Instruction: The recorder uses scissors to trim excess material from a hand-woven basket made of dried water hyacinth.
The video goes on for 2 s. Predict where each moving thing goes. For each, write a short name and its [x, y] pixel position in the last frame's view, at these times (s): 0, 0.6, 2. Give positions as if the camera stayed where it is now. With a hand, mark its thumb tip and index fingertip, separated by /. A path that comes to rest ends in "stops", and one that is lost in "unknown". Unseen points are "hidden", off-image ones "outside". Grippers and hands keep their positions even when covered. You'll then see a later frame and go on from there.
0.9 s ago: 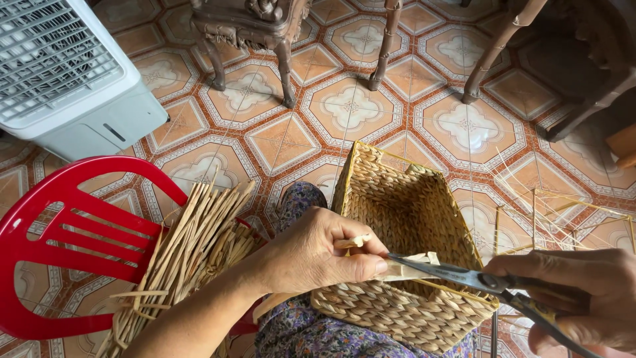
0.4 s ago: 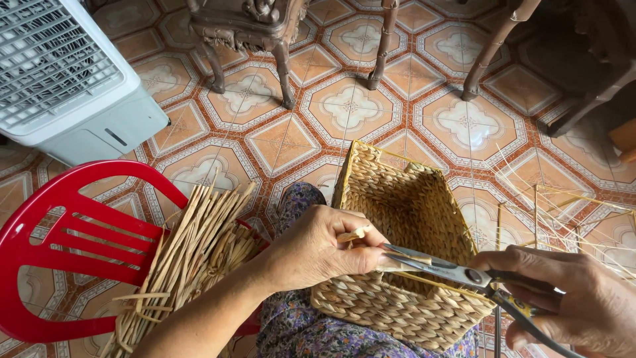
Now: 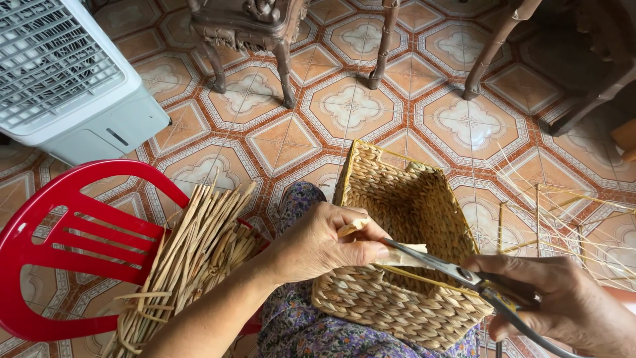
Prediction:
metal scissors with dark handles: [467, 276] [550, 253] [435, 284]
dried water hyacinth strip: [390, 255] hidden [389, 223]
left hand: [385, 257]/[392, 251] [333, 104]/[356, 98] [386, 231]/[411, 216]
right hand: [500, 331]/[469, 266] [546, 293]/[533, 244] [415, 330]/[437, 275]

